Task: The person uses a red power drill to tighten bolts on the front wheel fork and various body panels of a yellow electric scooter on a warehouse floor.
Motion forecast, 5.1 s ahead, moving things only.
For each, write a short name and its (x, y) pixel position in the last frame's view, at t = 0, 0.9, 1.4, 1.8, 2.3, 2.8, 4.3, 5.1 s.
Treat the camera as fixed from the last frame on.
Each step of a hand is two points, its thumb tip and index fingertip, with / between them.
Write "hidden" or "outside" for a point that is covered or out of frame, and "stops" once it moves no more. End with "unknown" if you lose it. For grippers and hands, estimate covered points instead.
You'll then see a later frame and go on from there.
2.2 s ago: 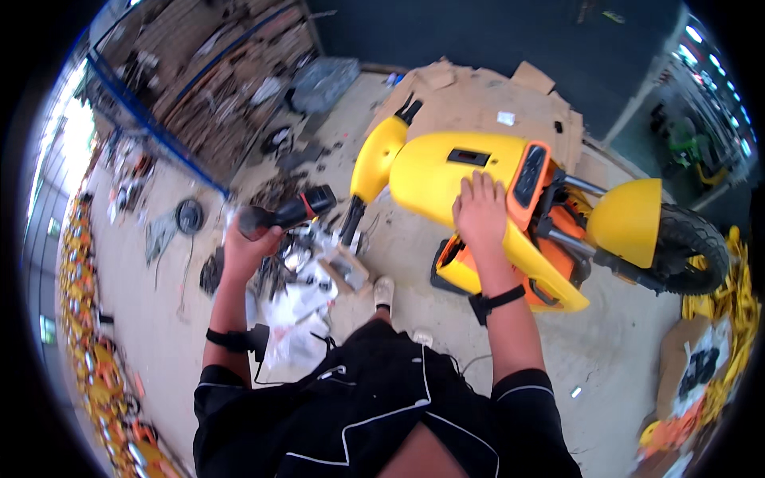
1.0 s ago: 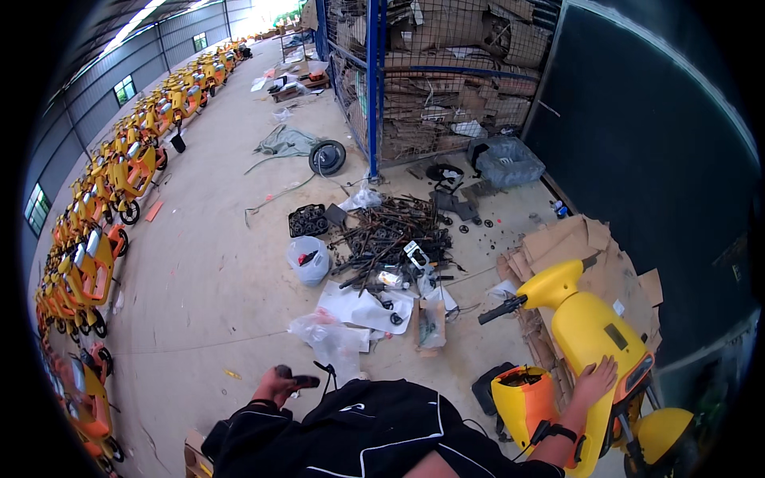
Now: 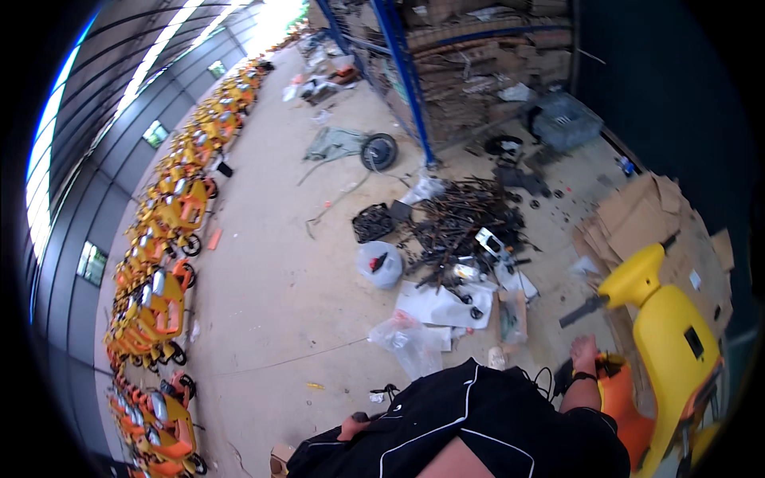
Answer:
red power drill: (361, 418) (388, 411) (380, 394) (365, 400) (367, 400) (440, 369) outside hidden
left hand: (373, 425)/(365, 422) (397, 418)/(381, 410) (376, 404)/(369, 392) (364, 410)/(356, 401) (371, 407)/(365, 398) (426, 374)/(429, 360) (532, 390)/(536, 380) (520, 356)/(518, 352)
right hand: (591, 333)/(581, 335) (591, 302)/(575, 299) (599, 257)/(595, 263) (577, 299)/(573, 303) (542, 438)/(544, 441) (507, 400)/(520, 382) outside outside

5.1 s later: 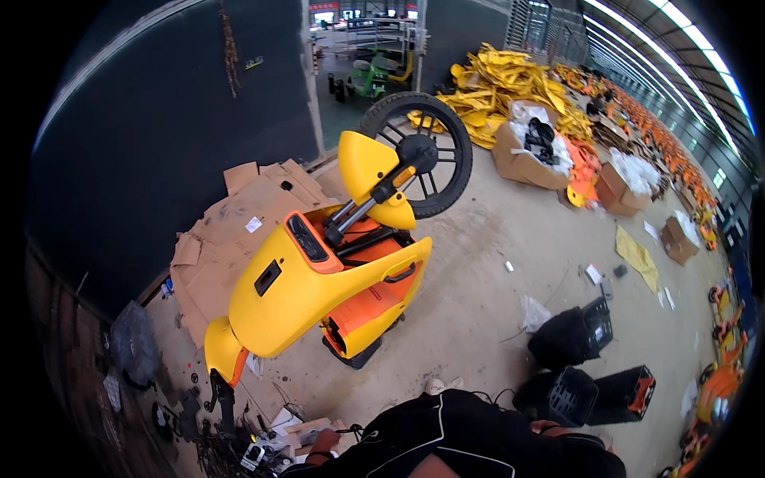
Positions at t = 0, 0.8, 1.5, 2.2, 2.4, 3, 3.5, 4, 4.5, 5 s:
red power drill: hidden (532, 382) (541, 390) (565, 334) (571, 316) (582, 275) (575, 254) (553, 223) (531, 195) (510, 171)
left hand: (340, 437)/(338, 438) (354, 446)/(352, 445) (401, 365)/(395, 362) (460, 268)/(457, 266) (447, 282)/(443, 281) (465, 298)/(461, 301) (453, 256)/(448, 259) (433, 214)/(429, 218) (429, 216)/(426, 220) (443, 224)/(442, 229)
right hand: (525, 432)/(528, 431) (534, 397)/(537, 398) (541, 403)/(543, 405) (548, 382)/(544, 384) (556, 374)/(553, 379) (583, 280)/(581, 285) (574, 261)/(574, 264) (559, 232)/(560, 235) (539, 197)/(542, 199) (515, 175)/(518, 176)

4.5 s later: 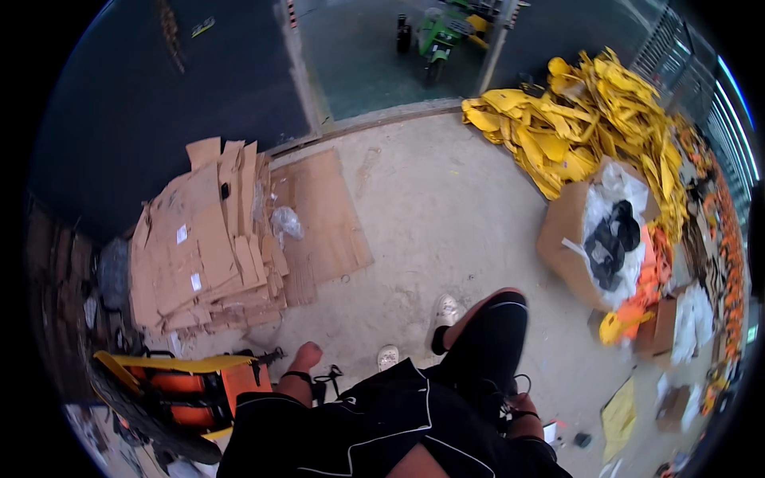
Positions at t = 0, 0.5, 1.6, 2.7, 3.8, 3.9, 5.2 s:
red power drill: (506, 381) (513, 322) hidden (427, 184) (331, 121) (326, 107) hidden
left hand: (320, 351)/(318, 349) (334, 366)/(333, 370) (305, 265)/(306, 267) (331, 318)/(330, 324) (291, 258)/(287, 261) (296, 253)/(293, 256) (314, 208)/(255, 185)
right hand: (506, 401)/(509, 403) (513, 337)/(517, 340) (497, 255)/(500, 260) (438, 192)/(444, 190) (340, 130)/(337, 126) (335, 115)/(330, 109) (367, 181)/(362, 182)

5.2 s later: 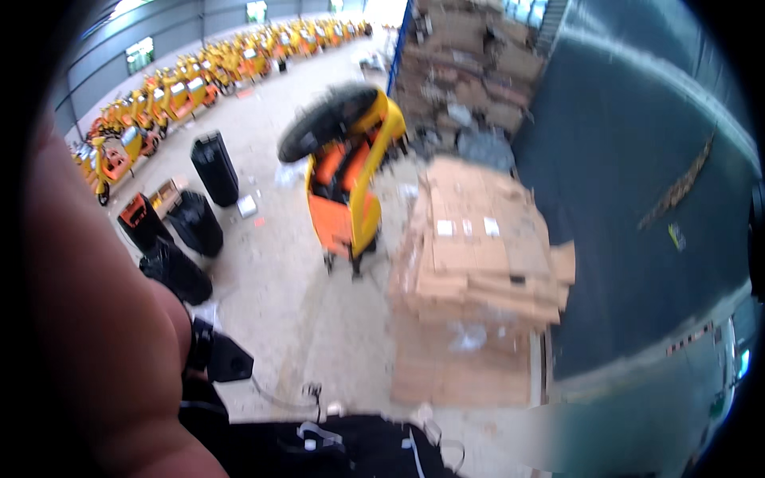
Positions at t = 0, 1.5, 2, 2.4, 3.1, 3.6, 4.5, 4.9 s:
red power drill: hidden (452, 430) (486, 437) (481, 406) (444, 413) (458, 469) (366, 361) (342, 331)
right hand: (453, 421)/(457, 416) (450, 444)/(452, 443) (485, 451)/(487, 450) (485, 417)/(485, 413) (446, 426)/(447, 412) outside (378, 373)/(371, 345) (346, 346)/(347, 316)

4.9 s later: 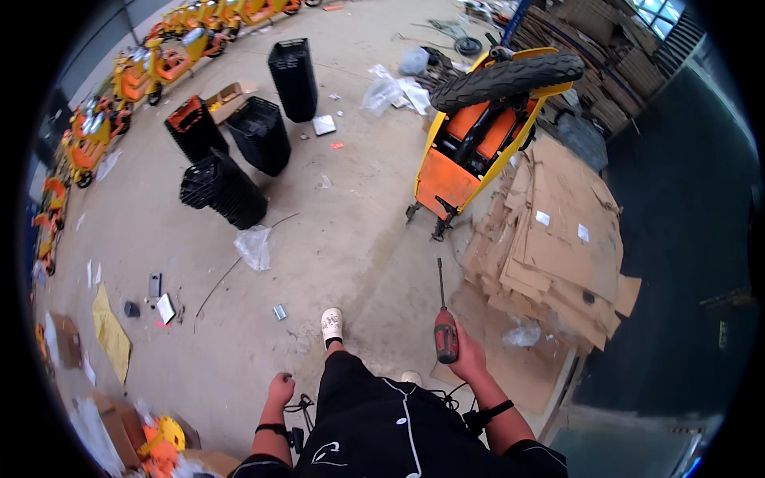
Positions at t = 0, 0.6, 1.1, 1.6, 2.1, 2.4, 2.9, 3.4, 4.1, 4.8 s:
red power drill: (446, 336) (404, 277) (378, 272) (390, 261) (387, 263) (387, 255) (386, 255) (381, 247) (388, 253) (386, 254)
left hand: (291, 381)/(289, 376) (405, 298)/(396, 273) (378, 276)/(382, 267) (387, 267)/(390, 259) (382, 270)/(383, 262) (383, 255)/(389, 254) (383, 256)/(386, 251) (387, 259)/(390, 255) (389, 249)/(391, 252) (382, 251)/(390, 250)
right hand: (445, 352)/(457, 320) (392, 292)/(418, 270) (413, 242)/(413, 238) (411, 225)/(407, 221) (409, 225)/(406, 222) (409, 225)/(406, 220) (408, 226)/(406, 216) (406, 222)/(405, 214) (414, 221)/(409, 216) (407, 223)/(402, 218)

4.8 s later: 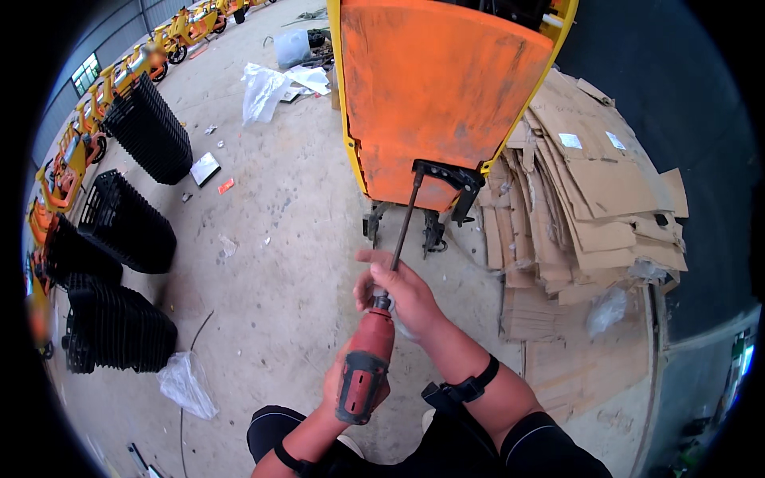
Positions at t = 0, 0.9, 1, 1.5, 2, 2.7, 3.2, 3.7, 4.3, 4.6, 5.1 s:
red power drill: (366, 364) (379, 365) (377, 366) (376, 366) (356, 365) (345, 363) (349, 367) (351, 366) (354, 366) stops
left hand: (352, 353)/(369, 339) (369, 353)/(376, 351) (373, 354)/(378, 352) (360, 359)/(356, 344) (349, 353)/(350, 345) (361, 369)/(355, 343) (367, 373)/(362, 355) (367, 374)/(365, 357) (368, 367)/(371, 351) (365, 363)/(362, 342) (342, 355)/(354, 340)
right hand: (377, 266)/(357, 259) (393, 295)/(356, 302) (392, 297)/(356, 309) (385, 302)/(363, 317) (379, 326)/(341, 315) (368, 354)/(330, 343) (364, 352)/(340, 351) (368, 351)/(340, 345) (368, 352)/(343, 350) (371, 352)/(341, 348) (378, 351)/(344, 348)

